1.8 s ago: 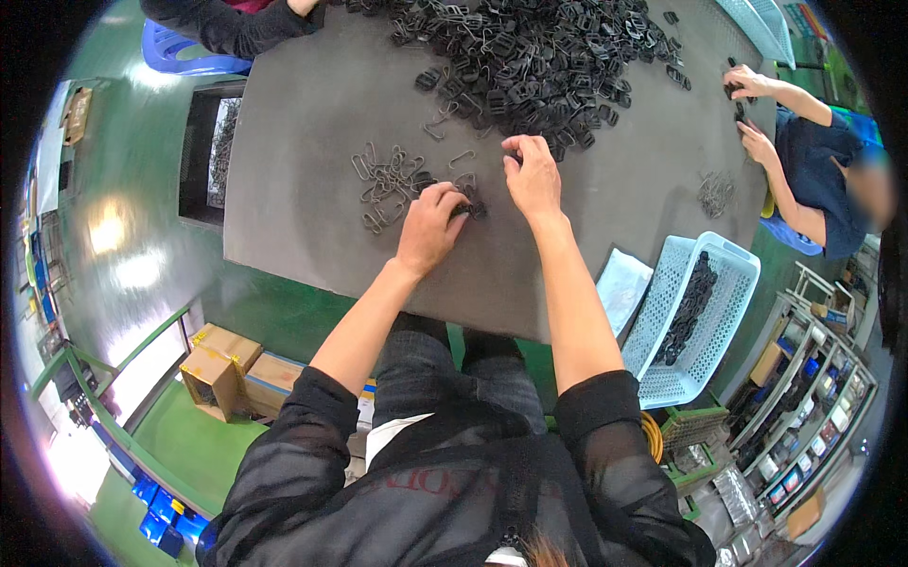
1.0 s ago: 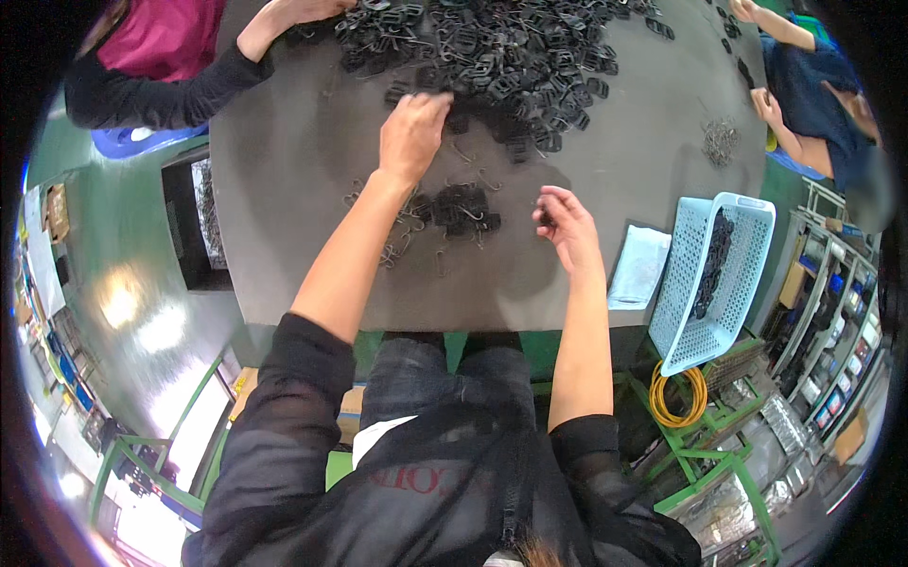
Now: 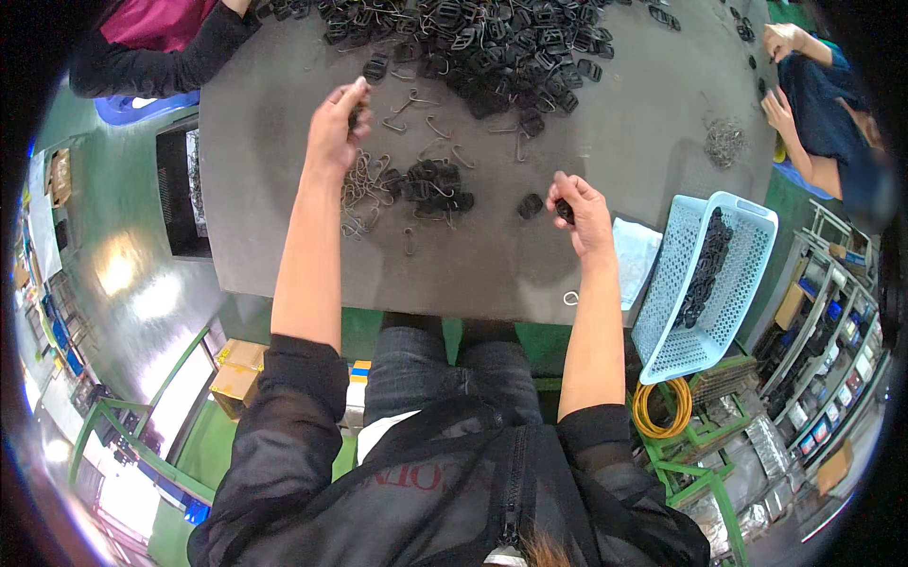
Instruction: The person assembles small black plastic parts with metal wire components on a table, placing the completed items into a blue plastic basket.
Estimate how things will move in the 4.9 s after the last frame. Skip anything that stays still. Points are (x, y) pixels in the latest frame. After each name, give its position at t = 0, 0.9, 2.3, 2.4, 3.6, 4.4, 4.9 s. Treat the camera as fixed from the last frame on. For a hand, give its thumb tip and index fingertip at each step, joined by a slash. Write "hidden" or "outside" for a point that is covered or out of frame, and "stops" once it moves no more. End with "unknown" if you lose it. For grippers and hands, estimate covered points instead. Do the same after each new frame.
handful of black plastic buckles: (565, 210) (539, 134) (613, 261) (632, 270) hidden hidden hidden
handful of black plastic buckles: hidden hidden hidden hidden (409, 180) (408, 160) (397, 190)
left hand: (358, 85)/(367, 90) (493, 113)/(490, 88) (525, 145)/(510, 122) (519, 146)/(503, 129) (415, 179)/(407, 166) (401, 156)/(406, 143) (419, 184)/(410, 183)
right hand: (553, 179)/(553, 189) (520, 134)/(539, 134) (611, 250)/(606, 255) (633, 262)/(628, 266) (462, 186)/(468, 175) (542, 187)/(541, 168) (494, 172)/(501, 175)

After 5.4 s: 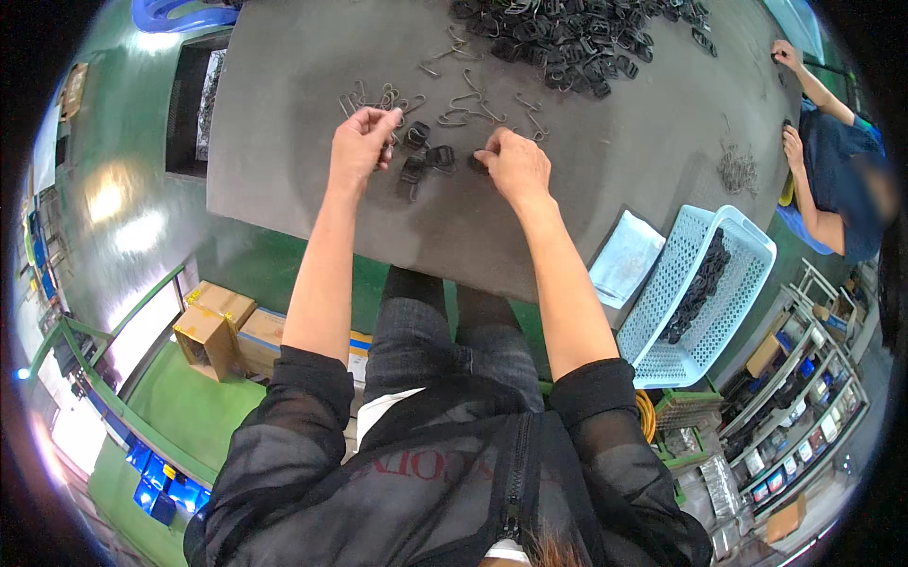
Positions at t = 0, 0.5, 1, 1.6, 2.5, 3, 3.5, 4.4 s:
pile of metal wire hooks: (369, 102) (369, 102) (369, 102) (369, 102) (369, 102) (374, 113) (376, 111) (333, 93)
black plastic buckle: (478, 163) (483, 162) (508, 197) (521, 195) hidden hidden hidden hidden
handful of black plastic buckles: (383, 145) (410, 152) (343, 173) (374, 198) hidden hidden hidden hidden
left hand: (399, 113)/(394, 125) (424, 146)/(418, 146) (350, 150)/(363, 139) (383, 171)/(383, 171) (619, 238)/(648, 211) (465, 76)/(454, 38) unknown
right hand: (480, 155)/(495, 150) (485, 154)/(498, 161) (487, 169)/(483, 169) (496, 180)/(500, 182) (676, 332)/(690, 336) (672, 311)/(689, 306) (679, 307)/(696, 299) (669, 272)/(686, 256)

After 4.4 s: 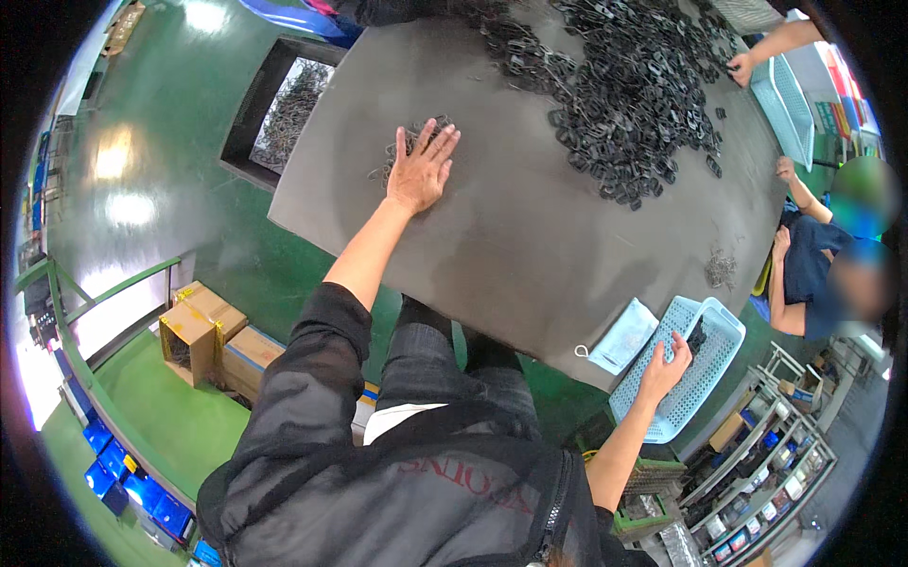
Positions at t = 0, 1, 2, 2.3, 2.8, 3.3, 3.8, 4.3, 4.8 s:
tangled clump of buckles and hooks: hidden hidden hidden hidden (643, 158) (640, 142) (654, 147) (650, 169) (674, 180)
small bunch of buckles and hooks: hidden hidden hidden hidden hidden hidden (567, 87) (548, 75) (653, 80)
left hand: (447, 162)/(457, 132) (506, 160)/(522, 139) (534, 191)/(530, 183) (558, 159)/(559, 142) (592, 135)/(591, 97) (559, 134)/(562, 102) (569, 79)/(569, 72) (545, 65)/(550, 69) (654, 58)/(664, 70)
right hand: (662, 344)/(675, 333) (588, 252)/(598, 238) (604, 240)/(616, 226) (617, 219)/(637, 206) (610, 122)/(630, 132) (628, 132)/(652, 137) (648, 146)/(669, 143) (647, 168)/(661, 156) (677, 172)/(680, 158)

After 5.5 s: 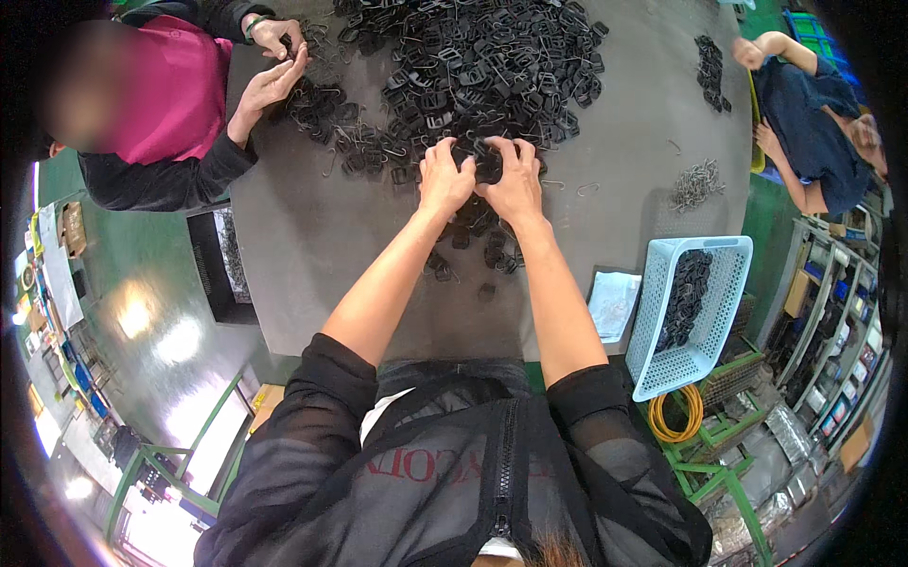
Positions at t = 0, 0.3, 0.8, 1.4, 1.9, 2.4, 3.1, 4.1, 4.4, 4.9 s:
tangled clump of buckles and hooks: (482, 162) (517, 169) hidden hidden hidden hidden hidden hidden hidden hidden
handful of black plastic buckles: hidden hidden hidden hidden hidden (535, 262) (498, 221) (553, 279) (540, 280) (694, 323)
handful of black plastic buckles: hidden hidden hidden hidden hidden (450, 222) (397, 215) (424, 222) (447, 233) hidden
left hand: (470, 160)/(448, 138) (499, 153)/(506, 145) (469, 186)/(470, 154) (414, 239)/(414, 235) (432, 221)/(433, 199) (459, 231)/(458, 212) (412, 212)/(406, 202) (428, 222)/(412, 213) (456, 237)/(442, 238) (659, 309)/(663, 287)
right hand: (478, 189)/(494, 141) (531, 178)/(536, 146) (556, 177)/(564, 148) (517, 254)/(524, 241) (543, 248)/(552, 247) (532, 253)/(529, 246) (482, 206)/(481, 207) (538, 283)/(545, 268) (537, 284)/(545, 272) (694, 319)/(709, 312)

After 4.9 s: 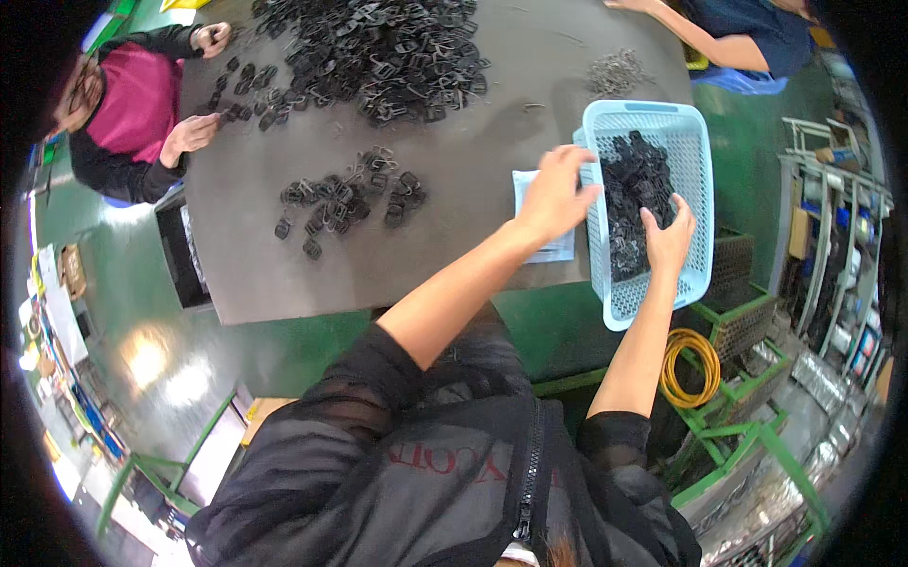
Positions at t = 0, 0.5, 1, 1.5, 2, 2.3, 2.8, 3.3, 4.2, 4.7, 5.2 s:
handful of black plastic buckles: hidden (404, 177) (458, 143) (451, 170) (444, 201) (443, 203) (443, 205) (397, 181) (399, 179) (400, 178) (662, 215)
handful of black plastic buckles: hidden hidden hidden (347, 214) (401, 235) (319, 220) (331, 171) (309, 200) (276, 250) (346, 232) hidden
left hand: (592, 188)/(586, 160) (381, 162)/(365, 150) (373, 166)/(370, 175) (352, 199)/(359, 205) (405, 241)/(403, 233) (325, 209)/(327, 209) (353, 169)/(347, 173) (322, 180)/(322, 182) (276, 227)/(278, 224) (355, 214)/(359, 221) (592, 191)/(582, 164)
right hand: (655, 210)/(673, 198) (403, 178)/(413, 166) (461, 142)/(463, 135) (431, 188)/(447, 192) (427, 196)/(425, 189) (412, 209)/(412, 194) (433, 212)/(439, 192) (386, 187)/(400, 175) (305, 188)/(307, 179) (389, 183)/(399, 181) (652, 210)/(679, 203)

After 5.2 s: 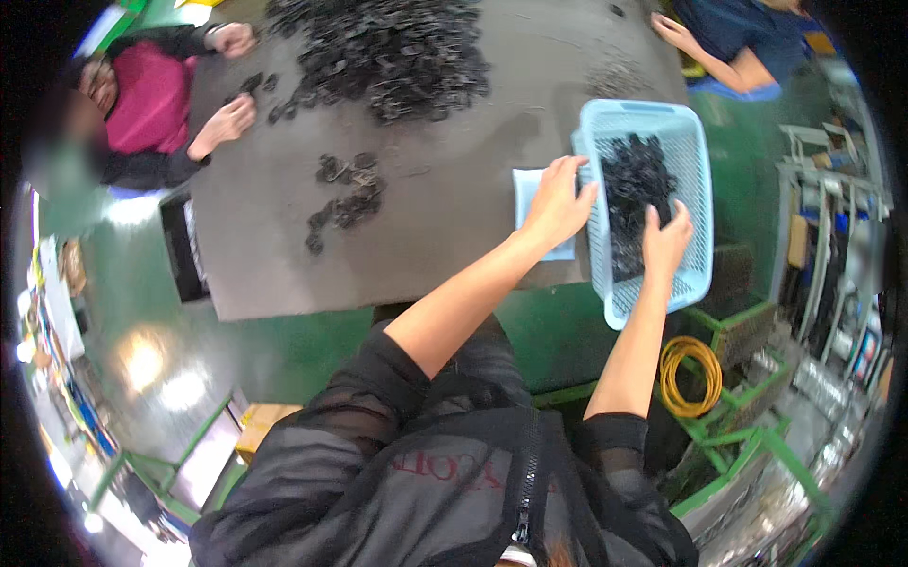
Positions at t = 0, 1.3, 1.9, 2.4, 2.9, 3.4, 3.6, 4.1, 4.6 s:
handful of black plastic buckles: hidden (312, 193) (282, 223) (335, 187) (355, 175) (376, 164) (308, 195) (296, 207) (283, 219)
black plastic buckle with hook: hidden (281, 171) (281, 171) (281, 171) (300, 194) (308, 195) (308, 196) (307, 197) (295, 204)
black plastic buckle: hidden hidden hidden hidden (374, 164) (444, 178) (437, 187) (387, 205) (414, 195)
left hand: (594, 186)/(583, 160) (318, 194)/(304, 192) (276, 202)/(283, 202) (343, 189)/(330, 179) (304, 194)/(303, 200) (377, 162)/(370, 158) (310, 173)/(317, 173) (304, 194)/(293, 196) (284, 192)/(293, 194)
right hand: (652, 208)/(678, 201) (318, 172)/(327, 151) (309, 171)/(321, 160) (374, 144)/(382, 128) (368, 170)/(378, 145) (441, 192)/(448, 175) (436, 193)/(436, 183) (384, 190)/(384, 199) (392, 182)/(405, 182)

